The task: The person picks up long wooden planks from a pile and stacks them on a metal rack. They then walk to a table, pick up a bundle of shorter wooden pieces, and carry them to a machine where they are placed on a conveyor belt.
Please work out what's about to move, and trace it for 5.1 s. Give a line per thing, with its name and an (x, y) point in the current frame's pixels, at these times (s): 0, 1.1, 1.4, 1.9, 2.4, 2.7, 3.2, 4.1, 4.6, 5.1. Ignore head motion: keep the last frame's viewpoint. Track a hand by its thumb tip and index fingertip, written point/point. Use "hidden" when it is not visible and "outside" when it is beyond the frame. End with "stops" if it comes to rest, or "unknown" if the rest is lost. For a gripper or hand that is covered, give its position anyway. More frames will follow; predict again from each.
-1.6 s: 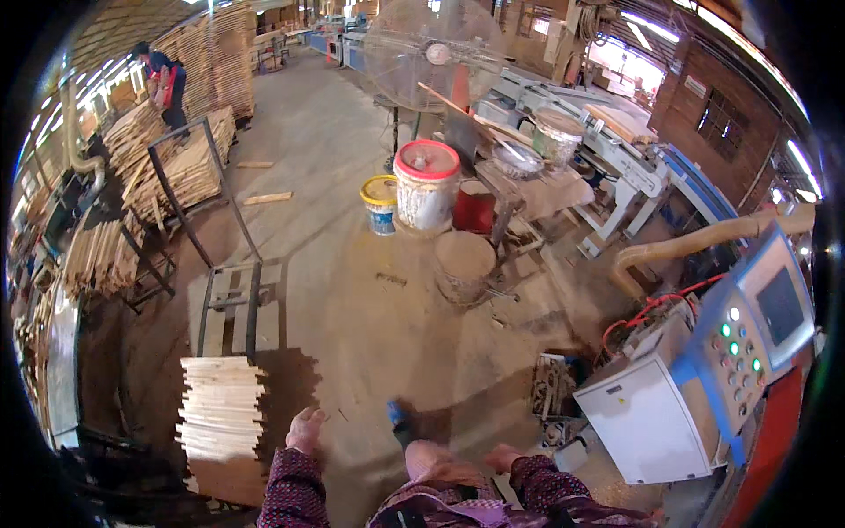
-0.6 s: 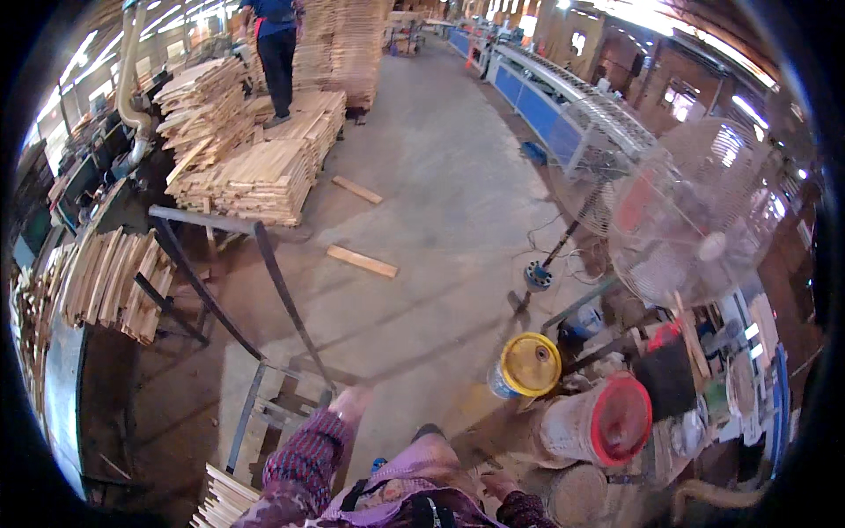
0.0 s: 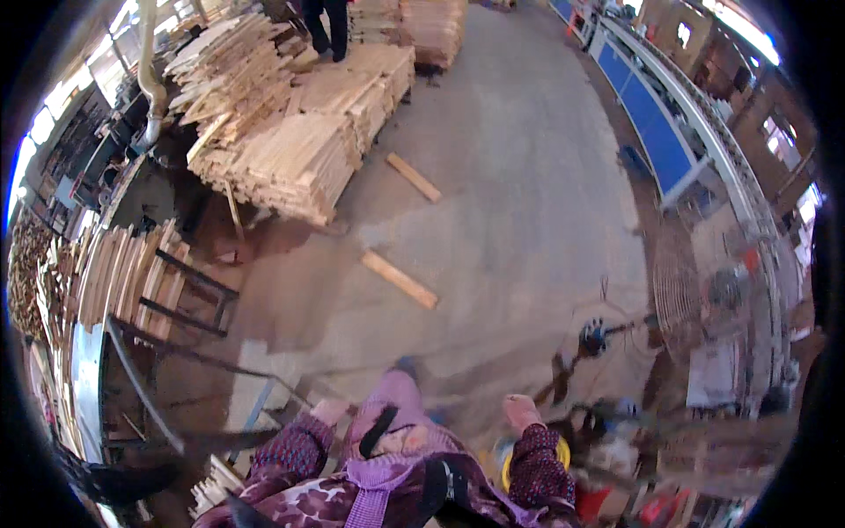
left hand: (345, 411)/(343, 406) (408, 191)/(406, 194) (413, 183)/(410, 186) (470, 75)/(468, 81) (460, 99)/(459, 104) (475, 82)/(471, 87) (504, 51)/(503, 54) (521, 25)/(519, 28) (518, 33)/(517, 35) (514, 20)/(513, 21)
right hand: (505, 404)/(504, 406) (517, 198)/(512, 201) (512, 155)/(508, 157) (517, 154)/(517, 162) (533, 34)/(533, 37) outside outside (557, 48)/(558, 49) (558, 46)/(559, 46) (547, 35)/(547, 36)

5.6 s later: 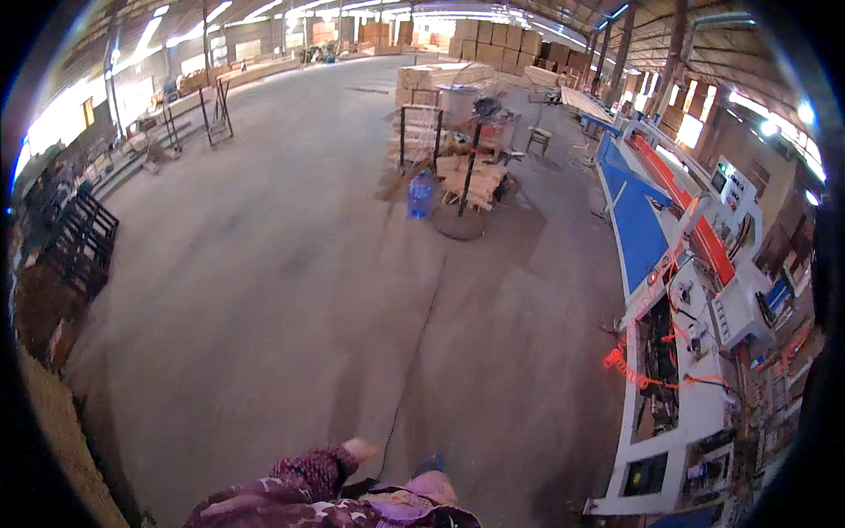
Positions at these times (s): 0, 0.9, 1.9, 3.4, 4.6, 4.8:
left hand: (376, 455)/(369, 457) (503, 278)/(500, 282) (528, 213)/(524, 218) (538, 148)/(537, 151) (544, 130)/(543, 131) (546, 121)/(547, 122)
right hand: (462, 526)/(465, 526) (545, 391)/(543, 397) (559, 217)/(558, 223) (570, 172)/(570, 176) (568, 133)/(568, 137) (572, 128)/(571, 131)

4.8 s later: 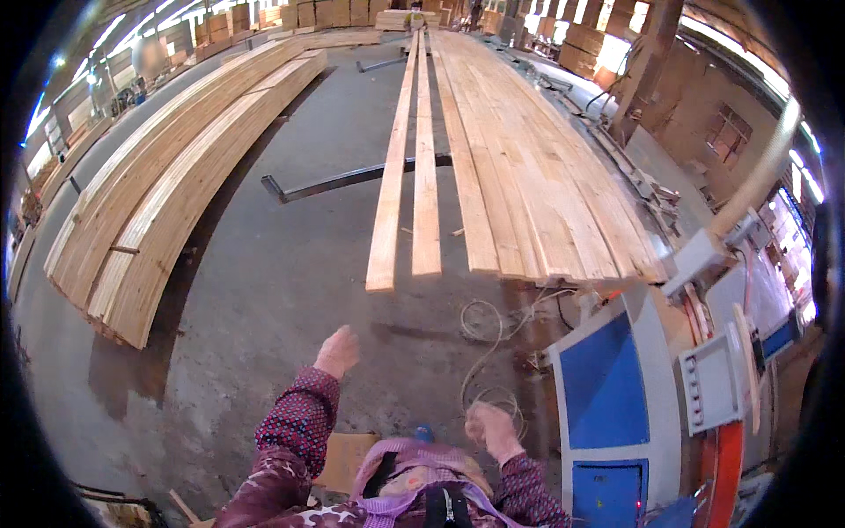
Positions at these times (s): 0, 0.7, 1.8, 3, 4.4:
bundle of long wooden planks: (392, 178) (381, 144) (388, 126) (397, 117) (400, 126)
long wooden plank: (425, 172) (406, 134) hidden hidden hidden
left hand: (351, 338)/(355, 341) (388, 268)/(393, 275) (411, 265)/(399, 263) (428, 253)/(405, 249) (424, 252)/(406, 252)
right hand: (477, 408)/(471, 406) (419, 297)/(419, 301) (417, 294)/(441, 285) (424, 276)/(442, 277) (437, 269)/(445, 277)

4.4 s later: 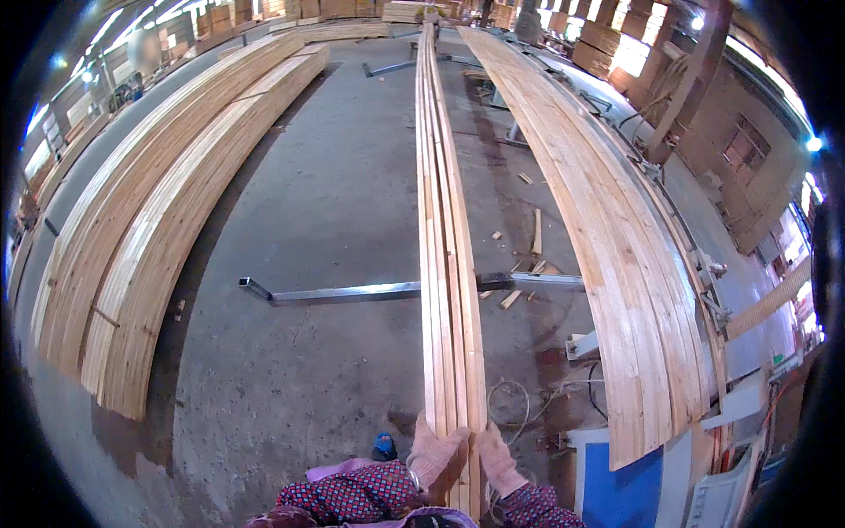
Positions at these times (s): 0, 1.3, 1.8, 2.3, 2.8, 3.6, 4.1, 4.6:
bundle of long wooden planks: (446, 264) (382, 240) (342, 250) (268, 272) (220, 287) (100, 294) (57, 298) (59, 277)
left hand: (467, 429)/(441, 412) (392, 434)/(344, 415) (355, 424)/(336, 411) (266, 411)/(266, 402) (210, 406)/(218, 400) (94, 383)/(106, 380) (53, 354)/(62, 350) (50, 334)/(56, 332)
right hand: (478, 430)/(483, 421) (395, 392)/(375, 396) (368, 378)/(347, 380) (271, 353)/(250, 366) (221, 351)/(209, 360) (103, 353)/(104, 356) (50, 328)/(53, 332) (56, 316)/(59, 317)

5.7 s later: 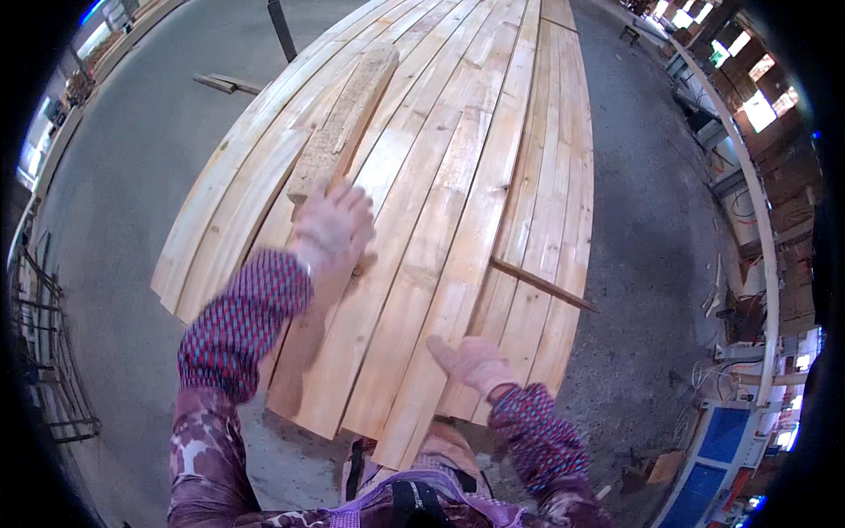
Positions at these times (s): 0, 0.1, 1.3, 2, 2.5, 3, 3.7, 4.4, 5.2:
bundle of long wooden planks: (442, 224) (443, 221) (428, 213) (435, 200) (425, 219) (425, 219) (425, 219) hidden hidden
left hand: (364, 233)/(364, 207) (366, 272)/(367, 237) (225, 365)/(202, 349) (243, 272)/(212, 255) (238, 256)/(210, 244) (463, 395)/(458, 367) (537, 354)/(536, 349) (654, 402)/(657, 396) (727, 372)/(741, 370)
right hand: (433, 345)/(466, 353) (434, 344)/(466, 352) (460, 332)/(437, 323) (439, 360)/(433, 352) (427, 349)/(412, 347) (523, 460)/(515, 468) (592, 468)/(587, 468) (637, 452)/(627, 452) (727, 397)/(728, 398)

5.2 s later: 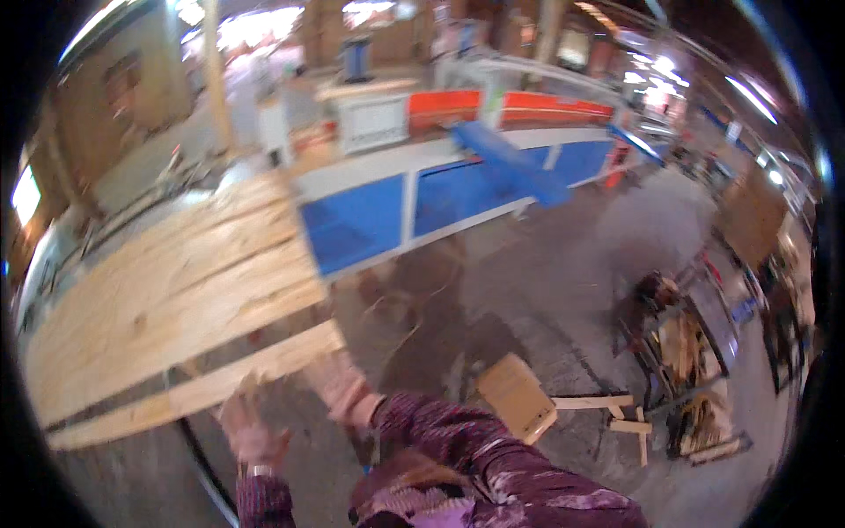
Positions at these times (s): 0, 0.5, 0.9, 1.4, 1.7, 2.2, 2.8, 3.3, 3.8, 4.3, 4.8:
bundle of long wooden planks: (205, 389) (166, 402) (149, 387) (139, 368) (138, 368) (136, 359) (137, 355) (133, 352) (131, 352) (131, 369) (138, 381)
long wooden plank: hidden hidden hidden hidden hidden hidden hidden (137, 284) (141, 297) (133, 323) (118, 333)
left hand: (291, 439)/(251, 393) (269, 393)/(265, 373) (263, 383)/(261, 366) (263, 361)/(261, 337) (264, 356)/(260, 325) (261, 354)/(247, 340) (263, 354)/(245, 320) (262, 351)/(240, 310) (261, 355)/(242, 315) (264, 353)/(245, 312) (265, 323)/(257, 342)
right hand: (327, 390)/(325, 377) (316, 352)/(303, 323) (307, 330)/(300, 326) (293, 301)/(287, 297) (296, 303)/(276, 291) (273, 291)/(271, 285) (283, 320)/(289, 323) (266, 290)/(264, 289) (251, 257)/(244, 246) (258, 291)/(243, 270) (249, 304)/(263, 325)

